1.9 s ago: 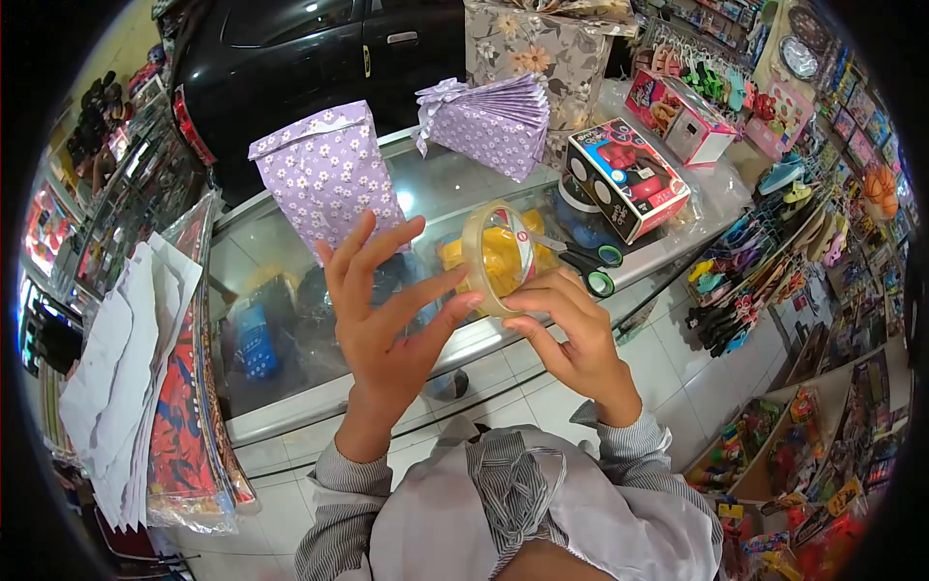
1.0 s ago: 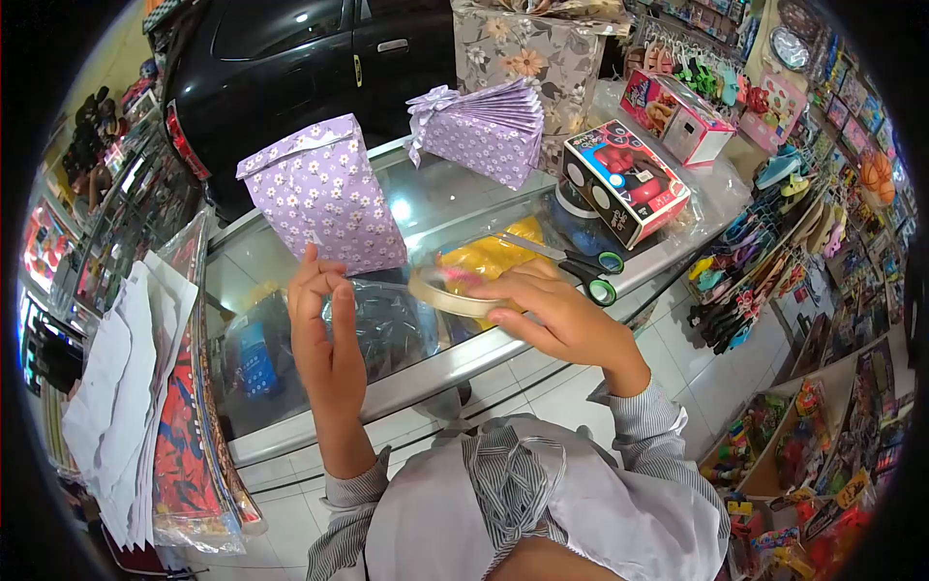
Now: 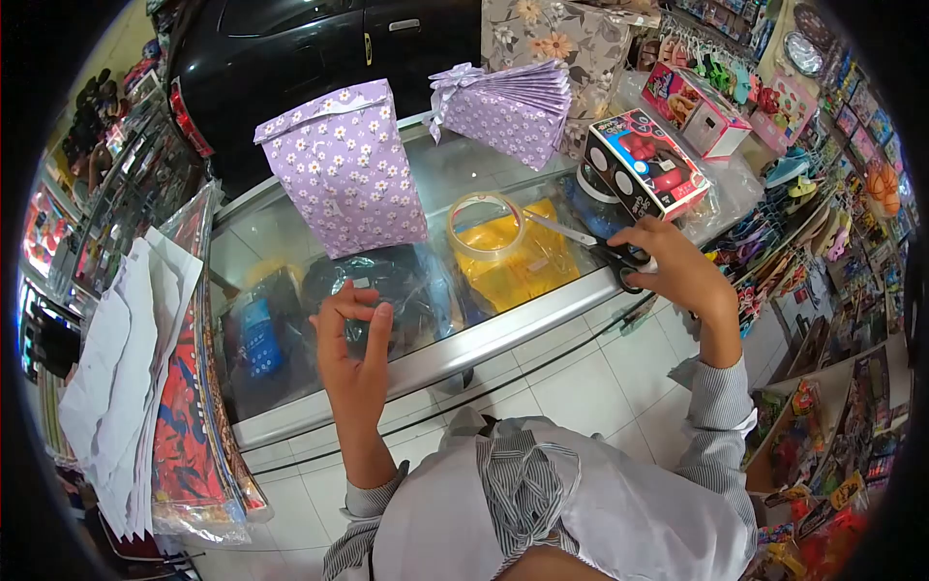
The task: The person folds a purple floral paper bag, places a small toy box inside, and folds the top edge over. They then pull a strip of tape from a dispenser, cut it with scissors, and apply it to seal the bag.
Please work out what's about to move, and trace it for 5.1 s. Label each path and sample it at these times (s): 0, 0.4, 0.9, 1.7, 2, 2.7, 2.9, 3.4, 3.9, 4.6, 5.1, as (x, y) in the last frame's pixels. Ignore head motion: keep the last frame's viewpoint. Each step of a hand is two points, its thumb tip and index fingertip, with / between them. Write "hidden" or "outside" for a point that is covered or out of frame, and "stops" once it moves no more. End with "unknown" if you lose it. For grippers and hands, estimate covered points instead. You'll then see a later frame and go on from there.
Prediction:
black and green scissors: (601, 248) (634, 290) (489, 369) (465, 357) (463, 354) (476, 361) (477, 364) (483, 374) (489, 389) (591, 233) (577, 248)
strip of clear tape: hidden hidden hidden hidden hidden hidden hidden hidden (411, 299) (387, 314) (361, 313)
left hand: (384, 310)/(373, 315) (389, 313)/(375, 322) (395, 312)/(371, 323) (377, 317)/(358, 324) (378, 317)/(359, 324) (381, 313)/(359, 318) (386, 308)/(364, 310) (382, 304)/(362, 308) (376, 305)/(355, 312) (378, 314)/(333, 313) (351, 323)/(303, 325)
right hand: (630, 284)/(618, 245) (661, 334)/(655, 298) (484, 398)/(485, 407) (465, 399)/(468, 405) (466, 394)/(470, 403) (486, 385)/(477, 405) (485, 386)/(476, 407) (500, 396)/(478, 408) (506, 420)/(485, 409) (622, 250)/(605, 210) (462, 288)/(446, 273)

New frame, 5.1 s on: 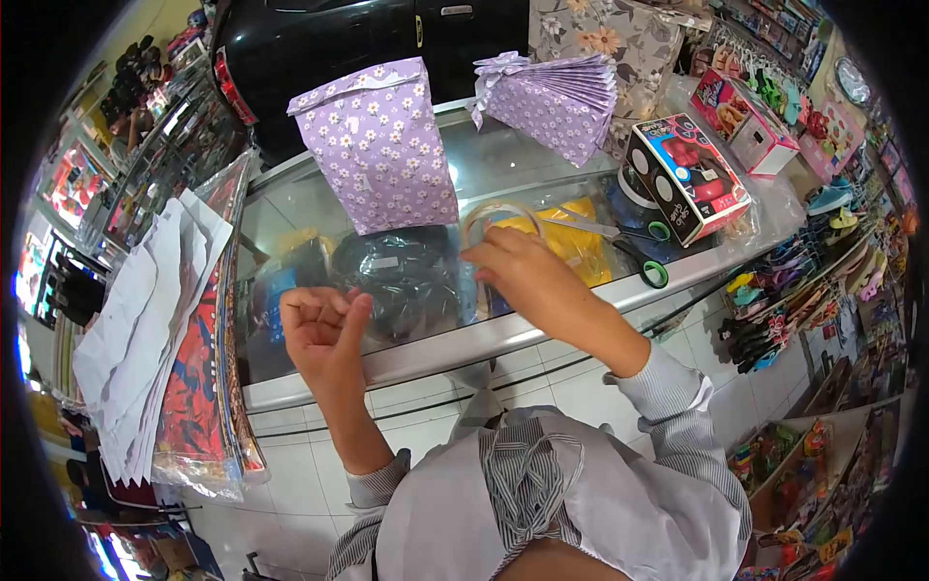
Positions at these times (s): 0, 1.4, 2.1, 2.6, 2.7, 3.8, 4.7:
purple floral paper bag with folded top: (376, 148) (376, 153) (379, 151) (384, 160) (386, 164) (404, 153) (420, 138)
strip of clear tape: (380, 292) hidden hidden hidden hidden (381, 73) hidden
left hand: (369, 300)/(321, 298) (270, 119)/(279, 120) (286, 97)/(291, 106) (293, 121)/(300, 124) (293, 125)/(300, 130) (352, 65)/(365, 67) (354, 73)/(356, 83)
right hand: (487, 278)/(472, 261) (373, 92)/(394, 84) (381, 66)/(394, 71) (395, 94)/(407, 90) (395, 104)/(408, 101) (399, 72)/(407, 76) (421, 69)/(431, 71)

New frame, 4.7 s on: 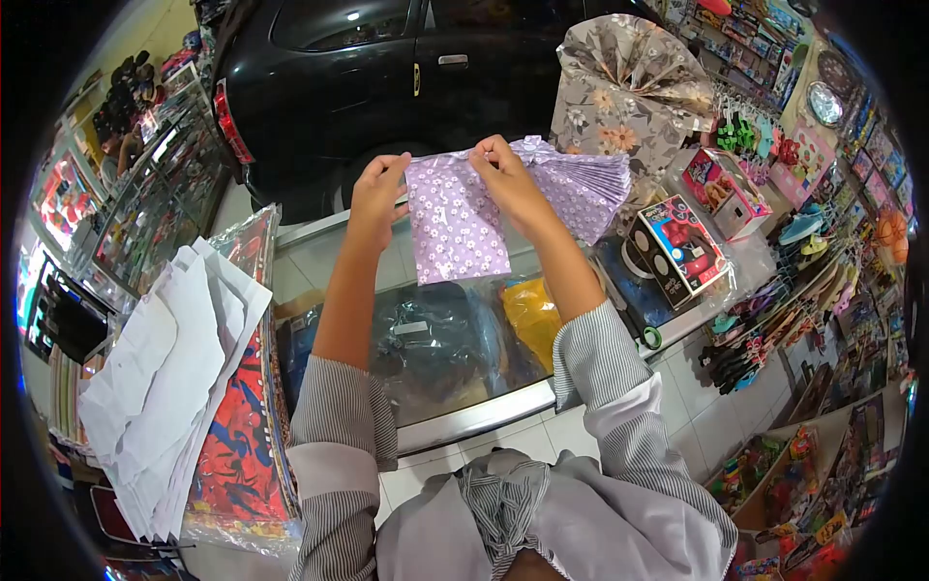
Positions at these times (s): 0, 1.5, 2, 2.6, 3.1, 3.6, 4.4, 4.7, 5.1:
purple floral paper bag with folded top: (456, 216) (485, 261) (494, 259) (510, 267) (522, 291) (525, 314) (528, 353) (522, 373) (523, 377)
strip of clear tape: hidden (512, 220) (510, 223) (509, 226) (530, 257) (531, 290) (529, 372) (528, 398) (531, 400)
left hand: (408, 157)/(407, 165) (445, 254)/(440, 258) (455, 264)/(447, 261) (449, 247)/(447, 245) (447, 252)/(455, 256) (457, 277)/(461, 280) (469, 367)/(463, 371) (472, 393)/(463, 401) (481, 397)/(470, 411)
right hand: (468, 158)/(474, 158) (540, 222)/(545, 220) (540, 204)/(544, 200) (568, 242)/(568, 233) (582, 272)/(582, 265) (594, 286)/(593, 276) (588, 370)/(599, 367) (580, 391)/(594, 391) (576, 397)/(590, 402)

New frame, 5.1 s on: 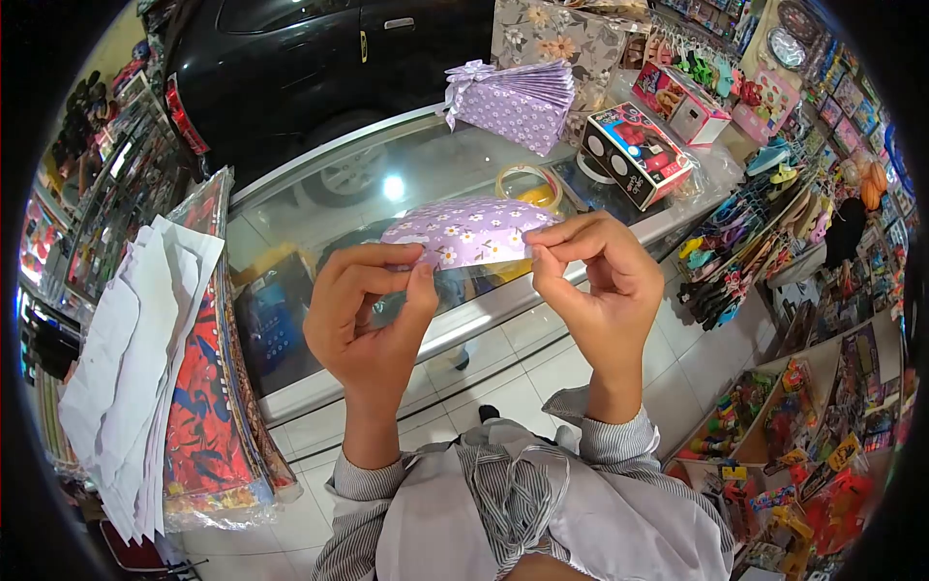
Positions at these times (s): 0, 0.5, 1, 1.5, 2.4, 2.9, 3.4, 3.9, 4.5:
purple floral paper bag with folded top: (467, 234) (465, 224) (472, 208) (475, 209) (453, 178) (451, 174) (450, 168) stops
strip of clear tape: (482, 261) (476, 246) (483, 229) (480, 226) hidden hidden hidden hidden hidden
left hand: (424, 268)/(411, 282) (415, 250)/(373, 265) (400, 233)/(376, 227) (402, 239)/(380, 234) (387, 154)/(376, 115) (434, 135)/(432, 113) (433, 123)/(428, 103) (419, 120)/(419, 83) (410, 117)/(405, 74)
right hand: (535, 257)/(553, 258) (529, 243)/(569, 227) (556, 216)/(561, 186) (544, 216)/(569, 179) (517, 139)/(514, 123) (470, 126)/(464, 109) (463, 115)/(460, 95) (485, 105)/(470, 64) (462, 119)/(460, 77)

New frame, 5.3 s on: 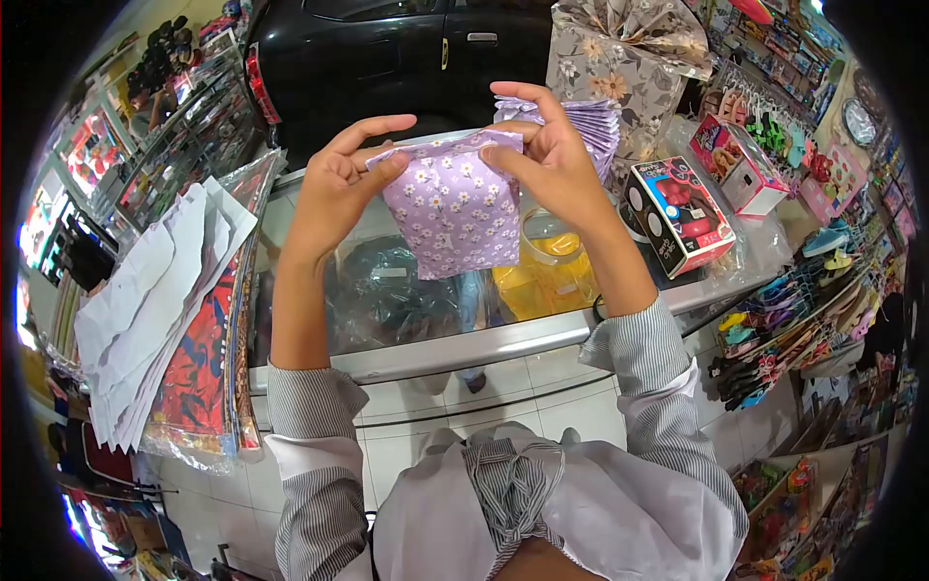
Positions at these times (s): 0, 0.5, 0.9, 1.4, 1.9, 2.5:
purple floral paper bag with folded top: (454, 203) (454, 202) (452, 203) (452, 232) (446, 261) (321, 290)
roll of clear tape: (553, 235) (553, 235) (553, 235) (553, 235) (537, 253) (518, 273)
left hand: (408, 163)/(409, 120) (397, 148)/(412, 127) (374, 128)/(403, 123) (389, 199)/(406, 172) (332, 198)/(344, 167) (209, 296)/(219, 276)
right hand: (485, 160)/(493, 92) (518, 136)/(499, 94) (508, 130)/(504, 119) (513, 177)/(517, 162) (545, 354)/(559, 277) (532, 321)/(527, 310)

